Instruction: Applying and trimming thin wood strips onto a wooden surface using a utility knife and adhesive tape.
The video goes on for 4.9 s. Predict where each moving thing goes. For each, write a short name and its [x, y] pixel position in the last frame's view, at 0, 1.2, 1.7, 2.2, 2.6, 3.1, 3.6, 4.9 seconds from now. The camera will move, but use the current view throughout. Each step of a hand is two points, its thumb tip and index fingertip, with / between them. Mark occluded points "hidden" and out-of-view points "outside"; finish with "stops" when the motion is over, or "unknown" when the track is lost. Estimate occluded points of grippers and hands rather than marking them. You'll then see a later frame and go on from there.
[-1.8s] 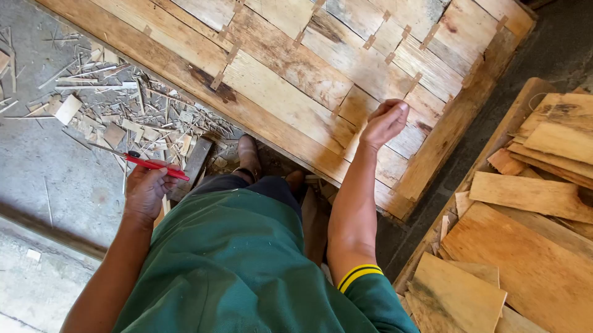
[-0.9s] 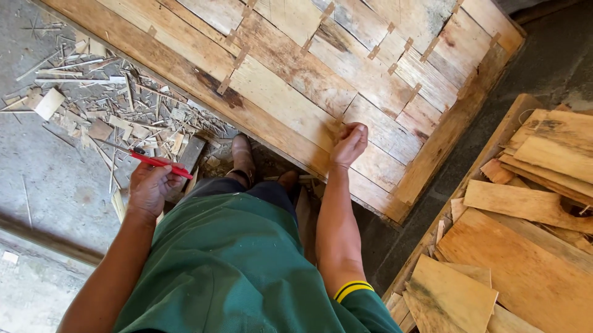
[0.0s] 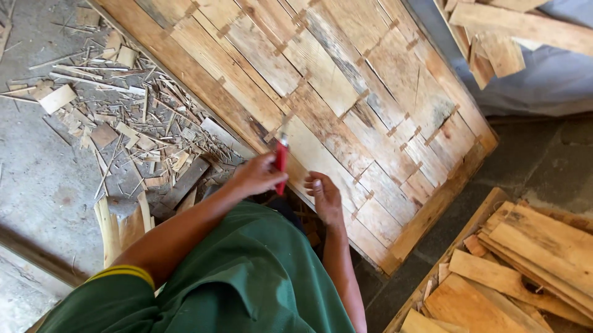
red utility knife: [282, 165] [305, 117] [267, 42] [260, 39] [243, 6] outside outside outside
left hand: [285, 176]/[284, 165] outside/[151, 3] outside outside outside outside outside outside
right hand: [316, 180]/[310, 174] [317, 130]/[303, 133] [291, 88]/[280, 93] [281, 87]/[274, 91] [270, 62]/[264, 68] [255, 58]/[250, 64] [243, 57]/[240, 64] outside

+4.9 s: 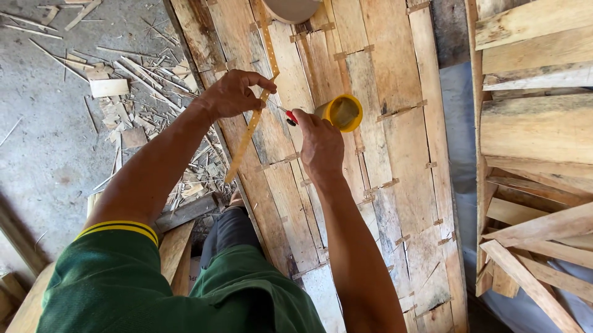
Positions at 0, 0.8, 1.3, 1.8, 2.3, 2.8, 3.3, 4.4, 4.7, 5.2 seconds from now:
red utility knife: [291, 117] [289, 136] [295, 177] [313, 211] stops
strip of brown perforated tape: [246, 139] [232, 139] [282, 172] [308, 179] [346, 112] [342, 113] [352, 141] [342, 119] [365, 146] [360, 129]
left hand: [264, 106]/[273, 91] [261, 104]/[263, 67] [280, 142]/[282, 143] [309, 152]/[308, 150] [335, 83]/[335, 78] [354, 122]/[316, 101] [347, 113]/[316, 99] [344, 115]/[318, 103] [342, 112]/[318, 103] [327, 104]/[339, 100]
right hand: [306, 128]/[298, 110] [295, 143]/[297, 138] [299, 170]/[297, 169] [319, 187]/[315, 187] [353, 146]/[354, 143] [350, 131]/[362, 132] [365, 160]/[372, 157] [353, 144]/[361, 142] [381, 165]/[391, 162] [373, 151]/[379, 146]

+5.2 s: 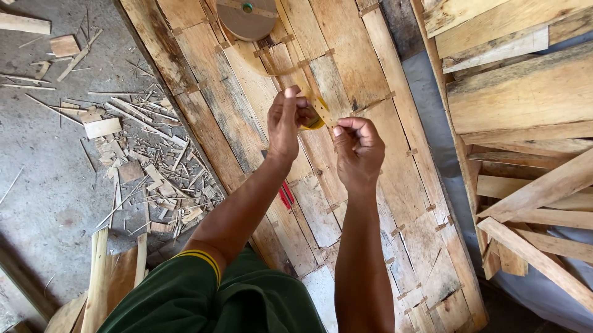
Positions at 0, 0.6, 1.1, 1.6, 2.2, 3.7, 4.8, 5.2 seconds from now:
strip of brown perforated tape: [322, 111] [324, 116] [310, 110] [306, 109] [314, 107] [312, 107] [172, 111] [182, 164]
left hand: [288, 94]/[302, 90] [303, 100]/[300, 101] [297, 101]/[294, 105] [289, 94]/[286, 99] [287, 91]/[284, 96] [289, 96]/[284, 100] [161, 102]/[149, 104] [168, 143]/[165, 148]
right hand: [336, 128]/[340, 123] [350, 131]/[354, 121] [296, 142]/[307, 105] [299, 146]/[317, 108] [315, 143]/[359, 116] [313, 146]/[331, 106] [289, 183]/[300, 167] [281, 197]/[289, 185]

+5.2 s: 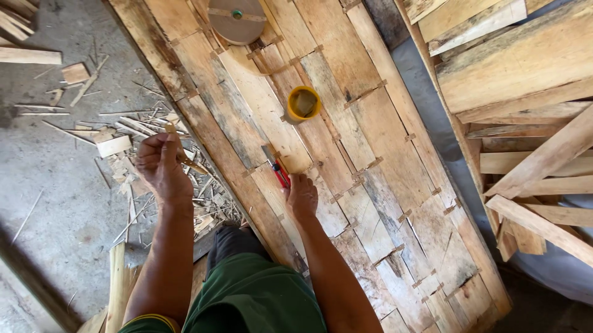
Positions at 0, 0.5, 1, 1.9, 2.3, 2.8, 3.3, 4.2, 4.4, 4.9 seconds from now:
red utility knife: [279, 172] [295, 226] outside [85, 64] outside hidden outside outside outside outside
strip of brown perforated tape: [183, 155] [174, 241] [188, 264] [64, 51] [137, 74] [164, 75] [197, 18] outside outside outside
left hand: [170, 136]/[167, 141] [161, 226]/[159, 228] [171, 242]/[171, 240] [56, 43]/[60, 45] [123, 73]/[129, 73] [154, 76]/[157, 80] [193, 23]/[192, 28] outside outside outside
right hand: [283, 189]/[290, 176] [285, 198]/[291, 188] [298, 269]/[296, 254] [202, 159]/[207, 160] [147, 87]/[155, 79] [168, 76]/[175, 69] [200, 16]/[206, 12] outside outside outside

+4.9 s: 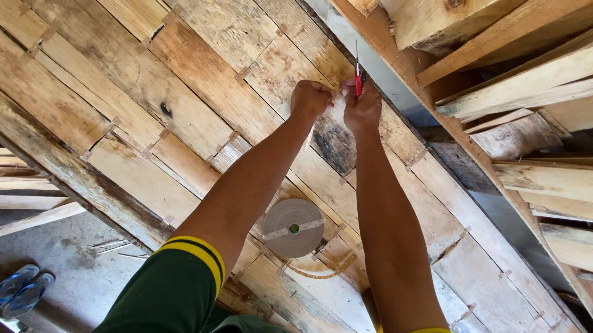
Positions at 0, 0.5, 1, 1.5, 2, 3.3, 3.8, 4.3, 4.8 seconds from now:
red utility knife: [359, 81] [359, 76] [357, 73] [352, 83] [359, 105] [359, 109] [313, 128] [299, 152] [337, 303]
strip of brown perforated tape: [332, 96] [337, 93] [336, 95] [333, 100] [317, 122] [310, 125] [216, 167] [240, 210] [318, 301]
left hand: [335, 91]/[334, 95] [337, 92]/[329, 96] [336, 89]/[324, 98] [337, 91]/[326, 103] [334, 95]/[330, 97] [322, 90]/[323, 93] [188, 144]/[184, 146] [229, 198]/[228, 193] [311, 292]/[315, 286]
right hand: [348, 90]/[348, 84] [343, 86]/[351, 78] [349, 80]/[354, 78] [345, 88]/[358, 76] [356, 116]/[366, 98] [357, 114]/[364, 96] [331, 132]/[329, 92] [295, 155]/[299, 151] [328, 308]/[335, 297]

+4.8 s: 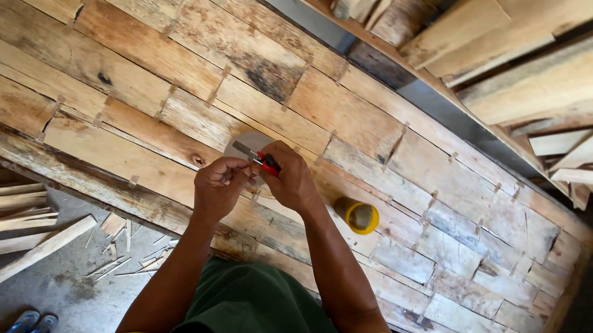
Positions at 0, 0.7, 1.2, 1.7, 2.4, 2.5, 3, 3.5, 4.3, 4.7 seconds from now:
red utility knife: [265, 164] [313, 308] outside outside outside outside [235, 247] [228, 199] [260, 205] [285, 170]
brown tape roll: [248, 153] [248, 153] [248, 153] [248, 153] [248, 153] [248, 153] [248, 153] [252, 162] [287, 175] [313, 150]
strip of brown perforated tape: [252, 171] [297, 309] outside outside outside [191, 331] outside outside outside outside
left hand: [247, 169]/[249, 164] [300, 300]/[301, 294] [264, 322]/[259, 309] outside outside outside outside outside outside outside
right hand: [258, 170]/[261, 158] [316, 308]/[317, 302] outside outside outside outside/[211, 325] [238, 244]/[232, 225] [224, 211]/[234, 166] [255, 210]/[268, 177] [281, 178]/[307, 145]

